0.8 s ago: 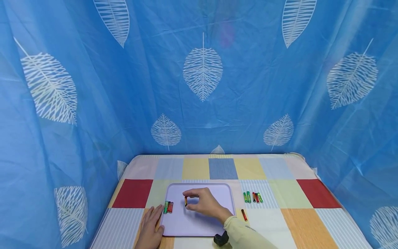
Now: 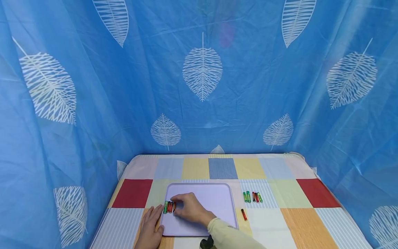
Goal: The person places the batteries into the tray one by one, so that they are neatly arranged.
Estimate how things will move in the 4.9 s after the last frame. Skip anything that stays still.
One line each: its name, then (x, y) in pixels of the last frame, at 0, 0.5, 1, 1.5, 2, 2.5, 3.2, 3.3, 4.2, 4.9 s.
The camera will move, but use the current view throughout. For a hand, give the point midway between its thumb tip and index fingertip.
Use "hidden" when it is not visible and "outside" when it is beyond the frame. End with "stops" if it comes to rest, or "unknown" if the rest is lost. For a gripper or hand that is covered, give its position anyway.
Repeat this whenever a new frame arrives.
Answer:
red and black battery: (244, 214) (244, 214) (244, 214) (244, 214) (244, 214) (244, 214) (244, 214) (244, 214) (220, 202) (195, 202)
right hand: (173, 208) (172, 208) (185, 205) (207, 203) (227, 205) (240, 211) (242, 215) (242, 215) (219, 203) (195, 204)

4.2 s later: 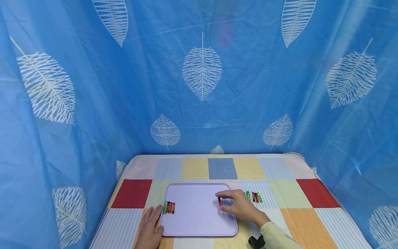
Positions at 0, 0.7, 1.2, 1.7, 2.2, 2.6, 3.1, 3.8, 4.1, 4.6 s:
red and black battery: (220, 202) (195, 203) (182, 205) (176, 207) stops
right hand: (219, 204) (194, 205) (181, 207) (174, 210) (173, 210) (179, 207) (195, 205) (229, 201) (244, 198) (260, 197)

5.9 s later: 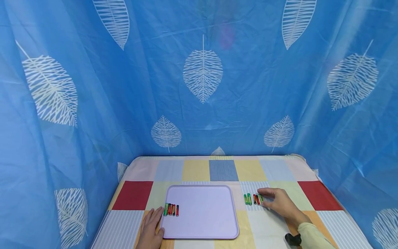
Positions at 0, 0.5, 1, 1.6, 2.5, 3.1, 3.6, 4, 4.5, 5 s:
green and yellow battery: (261, 199) (246, 197) (222, 200) (198, 204) (181, 210) stops
right hand: (260, 199) (245, 198) (222, 201) (196, 207) (178, 212) (180, 211) (194, 208) (215, 203) (240, 199) (256, 199)

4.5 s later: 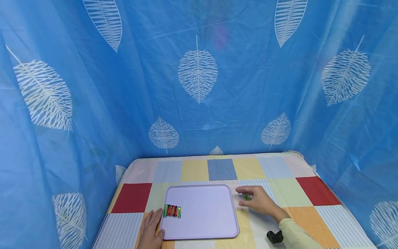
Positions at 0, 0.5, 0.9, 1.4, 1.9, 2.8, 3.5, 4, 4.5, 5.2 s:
red and black battery: (256, 197) (256, 197) (257, 197) (256, 197) (256, 196) (226, 198) (198, 205) (183, 211) stops
right hand: (238, 198) (255, 197) (257, 197) (256, 197) (255, 196) (226, 199) (198, 207) (182, 213) (177, 214) (189, 210)

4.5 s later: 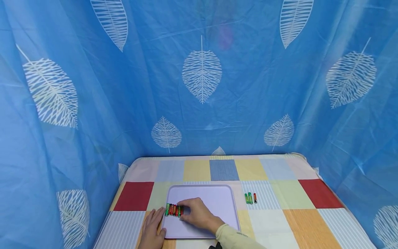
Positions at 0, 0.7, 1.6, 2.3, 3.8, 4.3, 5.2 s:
orange and black battery: (255, 198) (255, 198) (255, 198) (255, 198) (243, 197) (218, 201) (189, 210)
right hand: (179, 213) (190, 209) (226, 201) (252, 201) (243, 198) (218, 203) (187, 213)

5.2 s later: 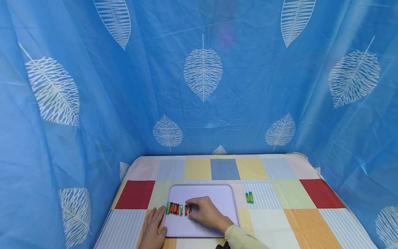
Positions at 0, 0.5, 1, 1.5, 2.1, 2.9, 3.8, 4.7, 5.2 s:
green and yellow battery: (251, 197) (251, 197) (251, 197) (251, 197) (251, 197) (251, 196) (205, 201) (188, 209) (188, 210)
right hand: (188, 211) (184, 211) (201, 204) (226, 199) (251, 196) (250, 196) (205, 203) (186, 211) (194, 208)

